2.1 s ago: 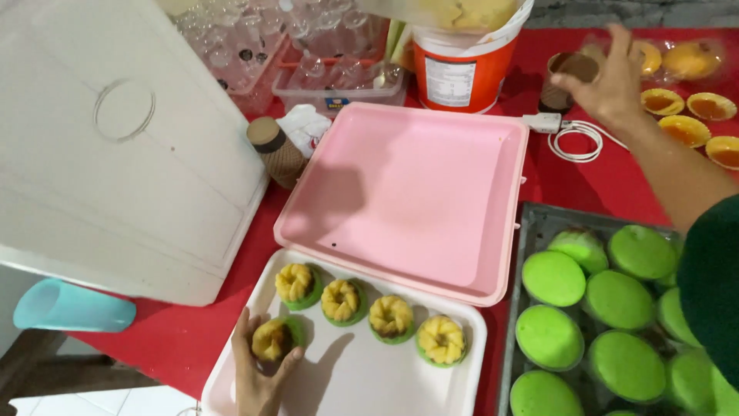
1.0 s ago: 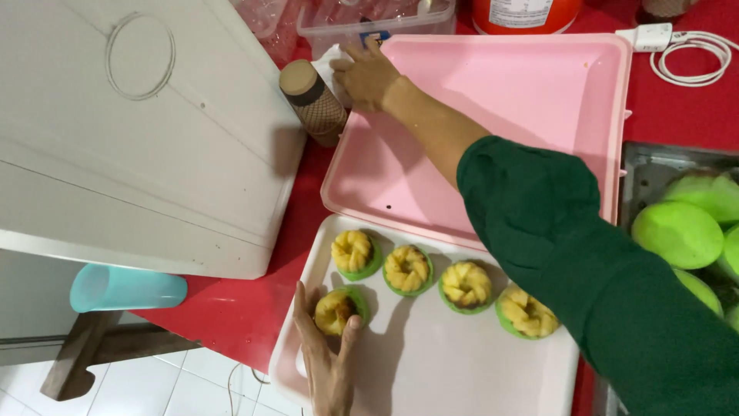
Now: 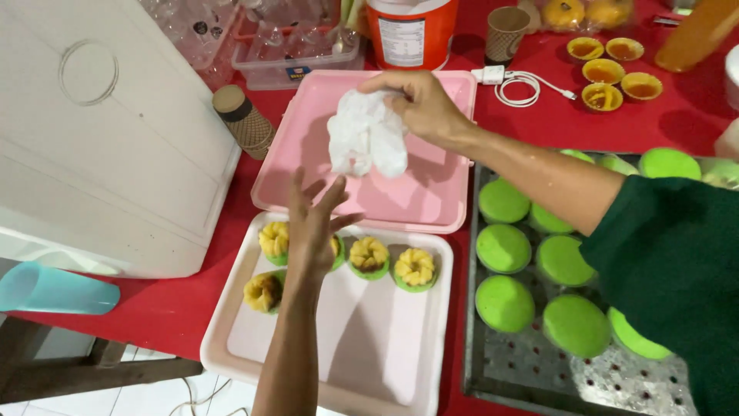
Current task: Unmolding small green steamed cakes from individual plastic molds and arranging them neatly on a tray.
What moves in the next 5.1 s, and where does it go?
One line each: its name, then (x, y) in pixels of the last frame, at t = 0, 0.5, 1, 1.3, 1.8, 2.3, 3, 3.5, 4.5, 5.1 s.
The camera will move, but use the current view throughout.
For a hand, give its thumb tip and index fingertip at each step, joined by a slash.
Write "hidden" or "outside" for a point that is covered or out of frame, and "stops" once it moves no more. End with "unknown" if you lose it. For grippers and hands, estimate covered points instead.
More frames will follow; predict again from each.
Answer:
white plastic bag: (367, 134) (421, 103) (455, 70) (510, 70) (554, 66) (604, 67) (606, 54) (619, 43) (616, 12) (613, 14)
left hand: (340, 180)/(300, 168) (342, 129)/(340, 119) (448, 116)/(429, 46) (466, 79)/(485, 63) (497, 70)/(483, 64) (529, 47)/(529, 27) (553, 98)/(550, 83) (595, 90)/(566, 80) (578, 66)/(572, 33) (589, 19)/(534, 28)
right hand: (388, 99)/(361, 87) (450, 46)/(448, 55) (463, 92)/(457, 71) (522, 84)/(532, 15) (590, 45)/(595, 47) (669, 37)/(648, 29) (630, 56)/(643, 43) (674, 27)/(674, 20) (654, 6)/(673, 13) (701, 3)/outside

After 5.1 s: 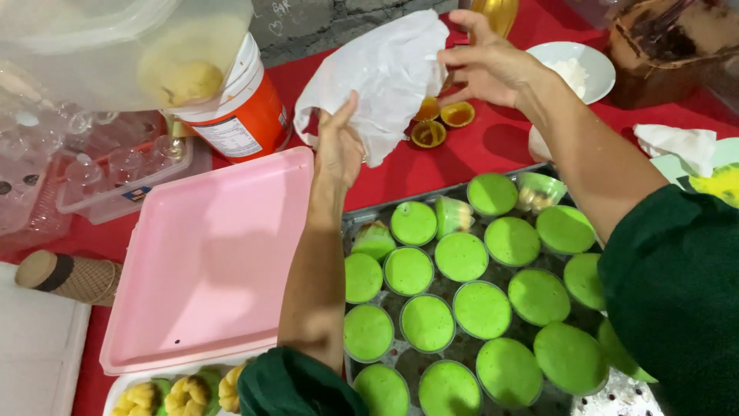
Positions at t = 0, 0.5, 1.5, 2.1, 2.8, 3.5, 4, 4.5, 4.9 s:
white plastic bag: (375, 83) (404, 99) (418, 118) (422, 126) (416, 114) (401, 122) stops
left hand: (353, 95)/(333, 99) (384, 128)/(341, 92) (432, 168)/(403, 102) (429, 166)/(401, 92) (428, 176)/(411, 107) (391, 292)/(379, 209) outside outside outside
right hand: (439, 59)/(446, 17) (475, 76)/(444, 47) (432, 99)/(438, 77) (452, 78)/(449, 57) (441, 86)/(449, 71) (556, 208)/(554, 170) (618, 415)/(656, 333) (590, 395)/(631, 336) (602, 402)/(633, 318)

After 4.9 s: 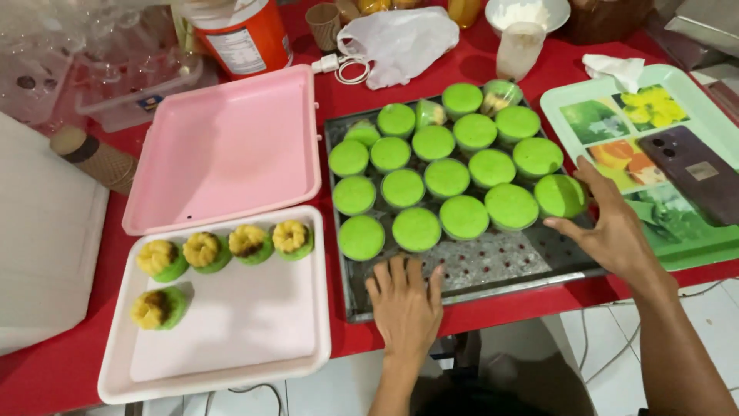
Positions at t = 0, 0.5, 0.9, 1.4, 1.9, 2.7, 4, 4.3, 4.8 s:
left hand: (440, 268)/(417, 269) (432, 269)/(423, 265) (425, 272)/(414, 262) (421, 272)/(415, 266) (420, 274)/(415, 267) (418, 275)/(416, 268) (413, 270)/(414, 263) stops
right hand: (549, 226)/(575, 160) (532, 140)/(524, 90) (495, 108)/(475, 84) (495, 110)/(485, 85) (482, 107)/(493, 99) (492, 124)/(488, 109) (362, 99)/(355, 104) (418, 125)/(405, 98) (412, 129)/(399, 100)

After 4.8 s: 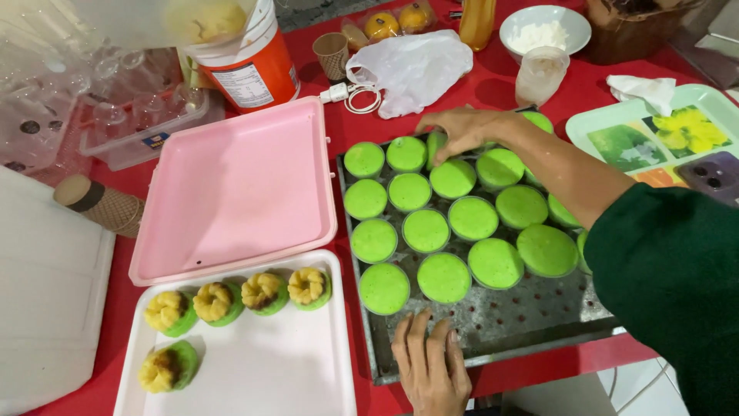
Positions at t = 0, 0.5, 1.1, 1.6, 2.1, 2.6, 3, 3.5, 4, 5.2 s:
green cake in clear plastic mold: (442, 147) (458, 145) (507, 308) (498, 309) (502, 339) (486, 345) (474, 335) (474, 331) (480, 337) (463, 336)
left hand: (451, 332)/(449, 322) (454, 339)/(441, 321) (509, 333)/(471, 293) (502, 334)/(464, 292) (474, 354)/(484, 302) (451, 331)/(475, 306) (430, 322)/(455, 292) (431, 320)/(455, 288) (427, 317)/(462, 286) (403, 304)/(450, 286)
right hand: (433, 167)/(417, 134) (463, 181)/(451, 106) (485, 349)/(496, 267) (480, 347)/(487, 276) (516, 405)/(473, 288) (498, 412)/(469, 281) (478, 395)/(465, 293) (470, 387)/(461, 294) (470, 369)/(474, 301) (456, 387)/(463, 307)

